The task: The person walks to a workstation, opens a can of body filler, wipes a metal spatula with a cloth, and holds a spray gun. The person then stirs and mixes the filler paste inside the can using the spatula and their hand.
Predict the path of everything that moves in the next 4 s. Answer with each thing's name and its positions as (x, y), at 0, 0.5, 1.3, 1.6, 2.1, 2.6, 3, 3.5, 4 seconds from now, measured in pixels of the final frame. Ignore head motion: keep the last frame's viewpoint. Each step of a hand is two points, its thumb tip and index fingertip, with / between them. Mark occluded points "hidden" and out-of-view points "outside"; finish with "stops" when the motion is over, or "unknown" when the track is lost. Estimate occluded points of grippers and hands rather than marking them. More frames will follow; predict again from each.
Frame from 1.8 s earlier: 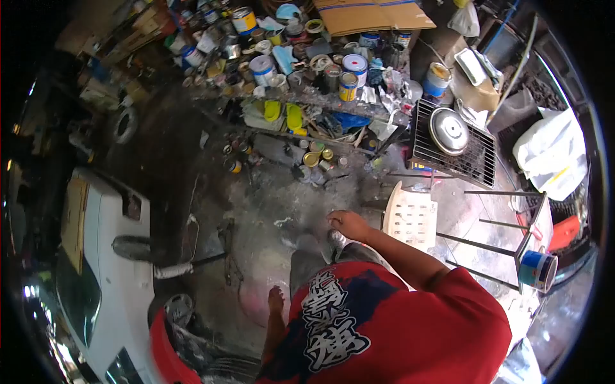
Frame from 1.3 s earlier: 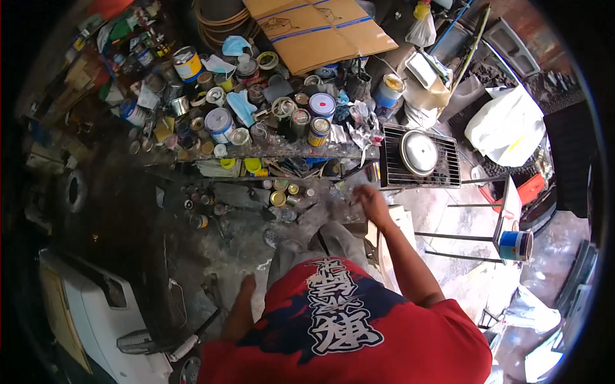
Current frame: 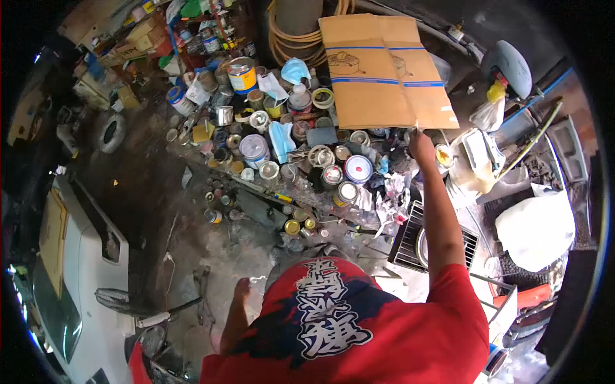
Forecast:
long metal spatula: (416, 126) (441, 138) (406, 244) (391, 227) (406, 206) (393, 219) (382, 235) (393, 244) (397, 209)
left hand: (252, 283)/(252, 279) (251, 288)/(250, 286) (364, 228)/(361, 223) (362, 239)/(359, 235) (294, 246)/(290, 245) (258, 249)/(259, 251) (255, 241)/(254, 243) (250, 248)/(251, 248) (238, 258)/(240, 258)
right hand: (411, 132)/(415, 135) (434, 140)/(437, 143) (404, 241)/(405, 235) (384, 252)/(381, 253) (398, 227)/(392, 230) (384, 233)/(378, 239) (371, 252)/(366, 257) (380, 258)/(379, 258) (388, 214)/(378, 217)

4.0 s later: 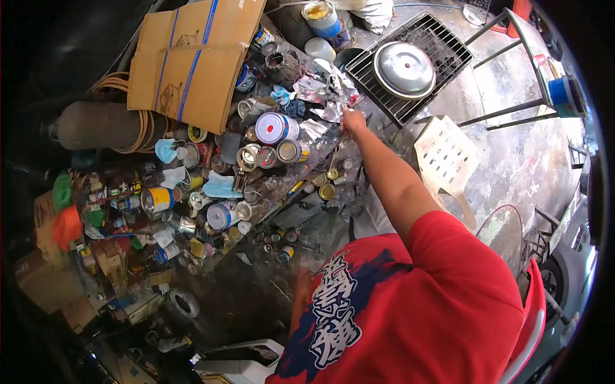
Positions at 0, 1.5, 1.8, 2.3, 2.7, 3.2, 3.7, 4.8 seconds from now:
long metal spatula: (340, 96) (386, 147) (384, 144) (376, 122) (374, 127) (367, 174) (370, 206) (371, 226)
small white wiping cloth: (313, 130) (313, 130) (311, 126) (334, 136) (368, 141) (369, 180) (374, 197) (363, 194)
left hand: (311, 274)/(312, 272) (335, 171)/(330, 167) (329, 131)/(319, 122) (332, 139)/(326, 132) (369, 144)/(366, 143) (370, 184)/(371, 181) (373, 192)/(380, 192) (356, 189)/(365, 189)
right hand: (342, 108)/(339, 121) (410, 178)/(408, 181) (415, 171)/(415, 171) (403, 155)/(403, 158) (399, 159)/(399, 164) (385, 208)/(384, 214) (378, 224)/(376, 225) (385, 244)/(383, 246)

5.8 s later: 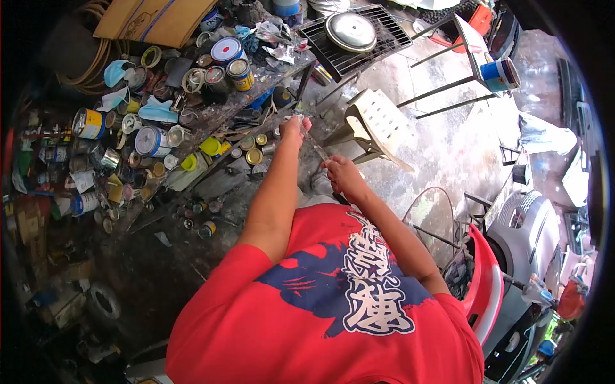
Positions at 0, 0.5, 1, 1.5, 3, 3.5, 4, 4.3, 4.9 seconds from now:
long metal spatula: (315, 146) (329, 148) (323, 121) (324, 130) (347, 177) (387, 189) (429, 220) (452, 233) (495, 220)
small white wiping cloth: (300, 120) (268, 118) (305, 119) (302, 111) hidden hidden hidden hidden hidden
left hand: (295, 114)/(300, 116) (273, 116)/(277, 116) (306, 123)/(310, 122) (309, 116)/(311, 111) (273, 75)/(269, 84) (276, 216)/(271, 216) (342, 215)/(334, 215) (372, 205)/(358, 198) (446, 199)/(438, 190)
right hand: (327, 166)/(322, 165) (350, 177)/(347, 176) (352, 165)/(354, 154) (348, 175)/(350, 162) (375, 207)/(374, 198) (397, 209)/(396, 203) (438, 231)/(436, 226) (458, 242)/(456, 238) (498, 228)/(497, 228)

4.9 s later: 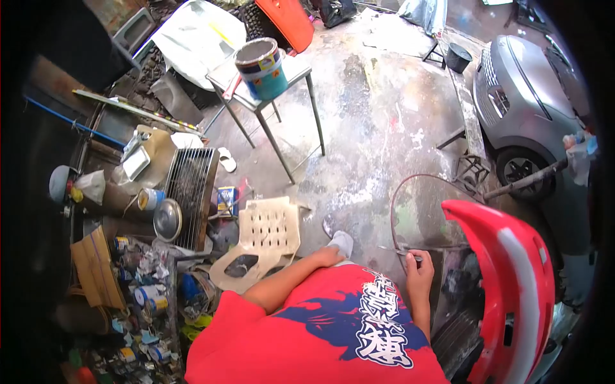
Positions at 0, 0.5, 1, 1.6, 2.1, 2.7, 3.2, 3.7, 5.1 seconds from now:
long metal spatula: (396, 251) (395, 112) (327, 3) (248, 32) (243, 31) (241, 46) (238, 37) (238, 35) (250, 37)
left hand: (345, 259)/(338, 252) (356, 158)/(350, 152) (293, 76)/(265, 79) (260, 55)/(230, 65) (257, 56)/(230, 63) unknown
right hand: (409, 256)/(410, 254) (422, 111)/(421, 112) outside (262, 32)/(259, 26) (260, 30)/(256, 23) (252, 47)/(250, 42) (251, 37)/(247, 31) (253, 34)/(249, 29) (253, 36)/(252, 35)

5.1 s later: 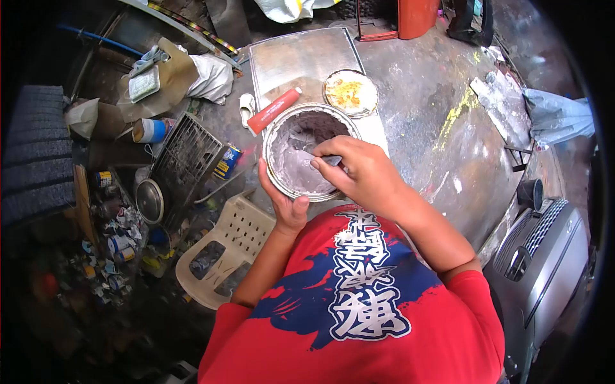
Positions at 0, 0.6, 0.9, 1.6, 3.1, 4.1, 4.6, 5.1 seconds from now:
long metal spatula: (315, 158) (323, 146) (333, 159) (319, 144) (314, 149) (320, 140) (320, 131) (315, 129)
right hand: (322, 165)/(324, 156) (322, 152)/(325, 143) (341, 163)/(344, 152) (329, 153)/(331, 145) (328, 154)/(325, 145) (335, 136)/(328, 132) (339, 123)/(330, 119) (338, 121)/(329, 120)

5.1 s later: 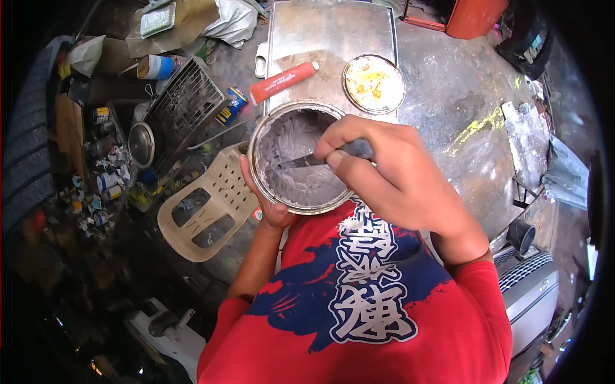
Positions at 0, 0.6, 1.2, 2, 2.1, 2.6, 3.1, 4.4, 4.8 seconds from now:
long metal spatula: (307, 161) (302, 165) (294, 161) (294, 162) (293, 159) (291, 158) (292, 167) hidden hidden
right hand: (338, 160)/(328, 152) (325, 155)/(314, 147) (316, 164)/(314, 148) (337, 98)/(313, 138) (313, 106)/(296, 139) (315, 110)/(298, 136) (329, 102)/(310, 142) (254, 143)/(278, 174) (240, 124)/(270, 173)

